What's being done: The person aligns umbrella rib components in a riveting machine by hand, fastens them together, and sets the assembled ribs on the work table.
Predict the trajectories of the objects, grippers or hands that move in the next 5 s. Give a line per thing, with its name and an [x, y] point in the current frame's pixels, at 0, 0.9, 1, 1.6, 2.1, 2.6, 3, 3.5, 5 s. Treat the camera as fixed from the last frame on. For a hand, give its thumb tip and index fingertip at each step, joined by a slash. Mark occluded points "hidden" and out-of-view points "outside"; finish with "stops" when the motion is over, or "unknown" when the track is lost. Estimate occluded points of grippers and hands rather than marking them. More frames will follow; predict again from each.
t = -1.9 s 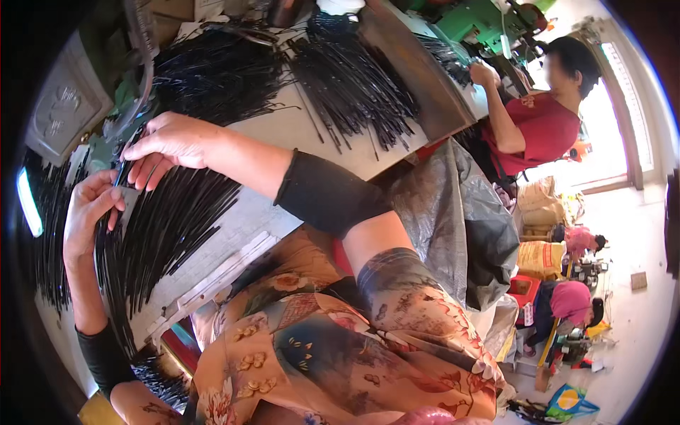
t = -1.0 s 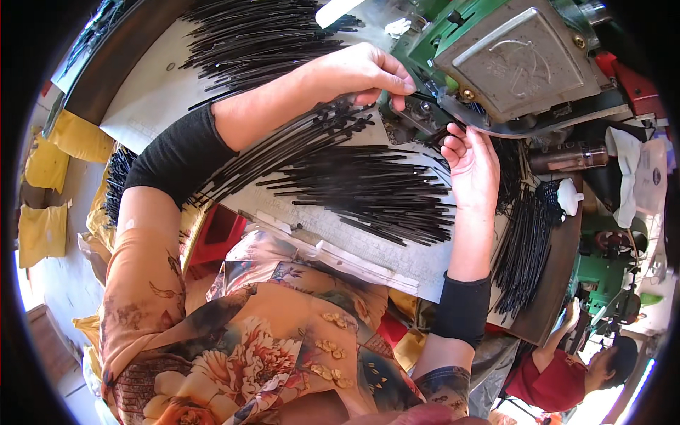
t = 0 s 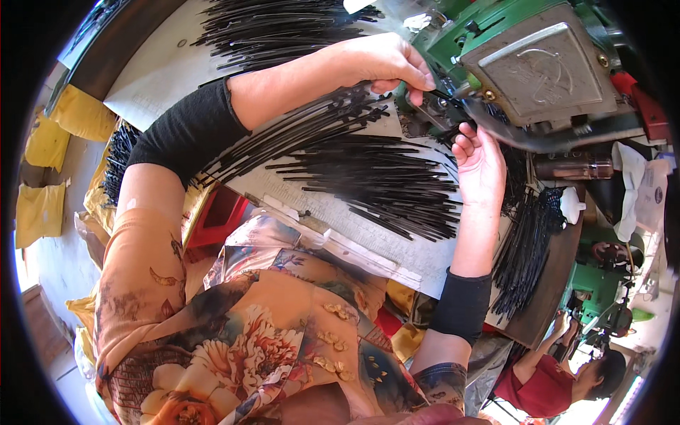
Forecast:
black umbrella rib assembly: [454, 103] [447, 156] [445, 162] [421, 176] [423, 172] [426, 172] [425, 172] [421, 173] [421, 178]
long thin black rib: hidden [320, 97] [316, 100] [347, 133] [346, 113] hidden hidden hidden [377, 151]
left hand: [429, 87]/[427, 90] [402, 90]/[399, 92] [383, 97]/[381, 95] [430, 92]/[419, 96] [437, 95]/[440, 97] [443, 100]/[447, 96] [445, 100]/[449, 96] [443, 101]/[431, 105] [445, 105]/[434, 113]
right hand: [482, 131]/[474, 122] [445, 150]/[445, 139] [443, 150]/[441, 136] [420, 156]/[413, 140] [426, 151]/[418, 135] [432, 149]/[423, 133] [431, 149]/[422, 132] [435, 142]/[424, 132] [441, 125]/[435, 121]

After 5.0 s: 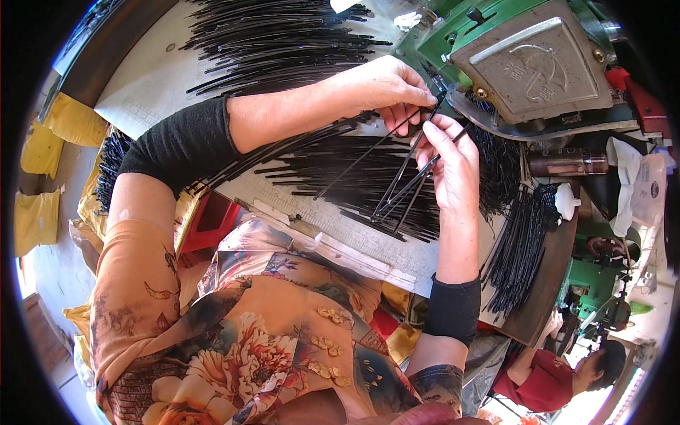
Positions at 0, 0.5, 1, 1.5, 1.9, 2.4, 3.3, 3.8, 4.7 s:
black umbrella rib assembly: [412, 178] [419, 180] [413, 178] [477, 223] [536, 238] hidden hidden hidden hidden
black umbrella rib assembly: hidden hidden hidden [407, 142] [415, 144] [421, 144] [393, 121] [396, 105] [407, 102]
left hand: [436, 103]/[425, 112] [436, 102]/[425, 111] [439, 103]/[422, 116] [418, 133]/[407, 133] [401, 137]/[398, 131] [404, 140]/[405, 132] [428, 124]/[420, 120] [425, 109]/[419, 105] [423, 106]/[416, 101]
right hand: [432, 123]/[426, 120] [432, 123]/[425, 120] [439, 123]/[423, 120] [490, 166]/[477, 161] [546, 214]/[544, 211] [472, 179]/[477, 174] [449, 140]/[449, 131] [441, 147]/[437, 130] [444, 137]/[436, 123]

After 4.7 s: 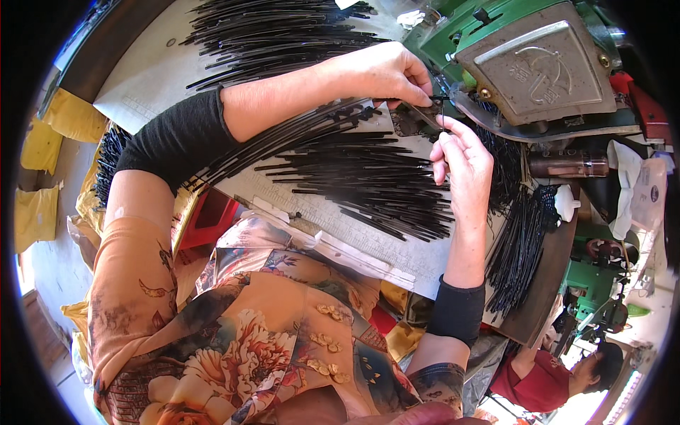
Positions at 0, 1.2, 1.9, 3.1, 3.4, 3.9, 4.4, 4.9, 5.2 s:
black umbrella rib assembly: [409, 100] [446, 150] [457, 168] [424, 170] [426, 170] [426, 171] [429, 175] stops
black channel rib: hidden hidden [390, 42] [427, 99] stops
left hand: [426, 104]/[418, 100] [405, 99]/[394, 99] [367, 71]/[363, 67] [415, 110]/[411, 94] [417, 107]/[415, 92] [415, 104]/[413, 90] [413, 105]/[412, 90] [424, 109]/[411, 98] [421, 108]/[409, 97]
right hand: [446, 136]/[438, 122] [488, 139]/[476, 130] [481, 134]/[468, 127] [430, 138]/[421, 127] [432, 137]/[422, 126] unknown

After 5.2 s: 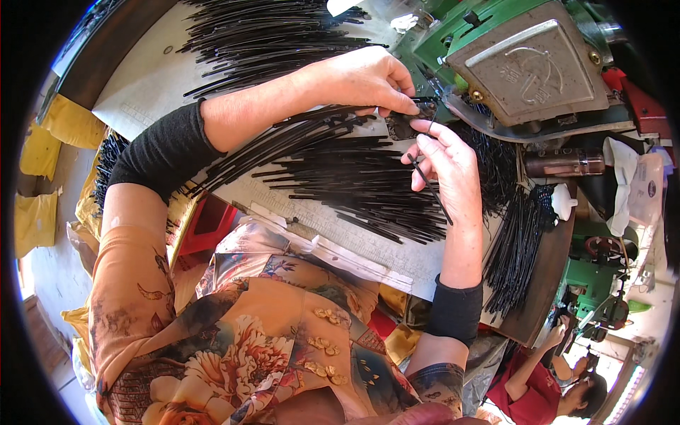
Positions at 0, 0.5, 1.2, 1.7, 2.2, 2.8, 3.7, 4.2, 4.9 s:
black umbrella rib assembly: [425, 178] [425, 179] [406, 145] [411, 124] [392, 129] [432, 106] [441, 108] [450, 119] [431, 137]
left hand: [415, 112]/[403, 101] [415, 113]/[404, 104] [419, 115]/[409, 113] [406, 138]/[406, 127] [411, 138]/[406, 134] [414, 95]/[409, 101] [420, 94]/[417, 97] [423, 105]/[415, 108] [346, 100]/[344, 95]
right hand: [424, 138]/[414, 127] [428, 139]/[416, 129] [410, 149]/[397, 140] [423, 145]/[414, 136] [442, 138]/[429, 124] [468, 133]/[462, 123] [475, 132]/[466, 124] [472, 131]/[473, 122] [432, 146]/[432, 138]

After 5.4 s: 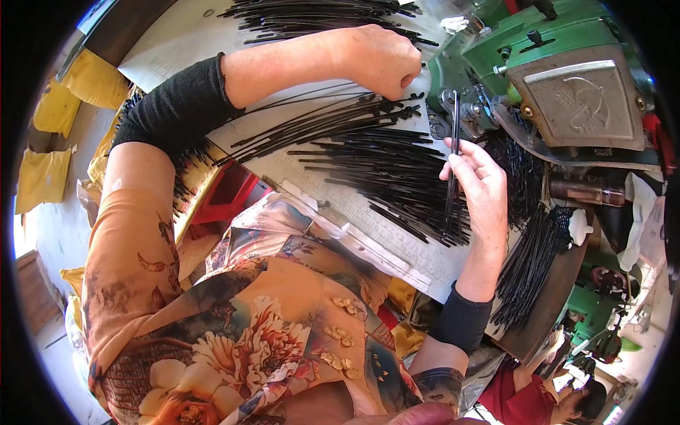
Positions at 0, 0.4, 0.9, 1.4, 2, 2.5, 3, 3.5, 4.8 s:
black umbrella rib assembly: [453, 165] [445, 172] [439, 177] [441, 174] [442, 172] [447, 174] [442, 174] [448, 189] [448, 191]
long thin black rib: [308, 95] [322, 114] [342, 96] hidden hidden hidden hidden [412, 131] hidden
left hand: [391, 87]/[393, 84] [403, 83]/[399, 78] [442, 86]/[434, 83] [465, 98]/[468, 98] [472, 101]/[476, 102] [476, 105]/[480, 104] [476, 104]/[460, 109] [476, 109]/[469, 111] [482, 118]/[461, 125]
right hand: [453, 159]/[448, 144] [447, 162]/[441, 146] [444, 161]/[440, 142] [448, 159]/[445, 140] [453, 157]/[451, 138] [457, 155]/[456, 137] [458, 151]/[453, 138] [463, 146]/[460, 140] [468, 142]/[455, 143]

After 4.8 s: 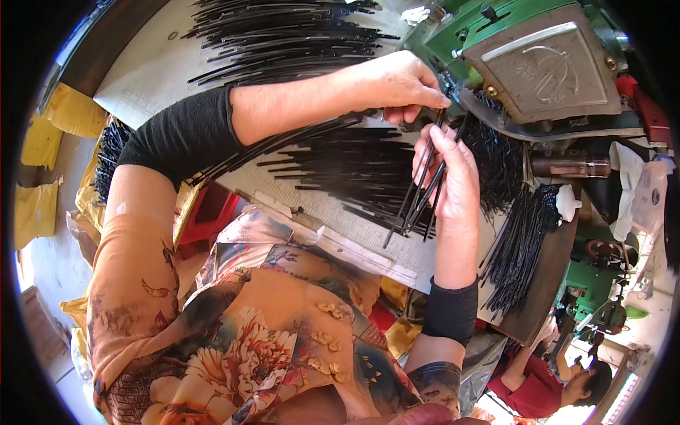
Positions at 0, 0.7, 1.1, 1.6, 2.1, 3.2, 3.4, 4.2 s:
black umbrella rib assembly: [423, 183] [540, 225] hidden hidden hidden hidden hidden hidden
black umbrella rib assembly: hidden [429, 153] [425, 150] [429, 140] [399, 120] [403, 109] [403, 108] [404, 96]
left hand: [450, 105]/[429, 114] [418, 149]/[414, 139] [409, 142]/[405, 136] [418, 139]/[415, 130] [422, 124]/[414, 119] [432, 110]/[425, 114] [432, 112]/[425, 114] [431, 100]/[427, 105]
right hand: [438, 130]/[425, 133] [542, 218]/[548, 209] [476, 185]/[482, 174] [471, 168]/[473, 164] [447, 139]/[447, 131] unknown

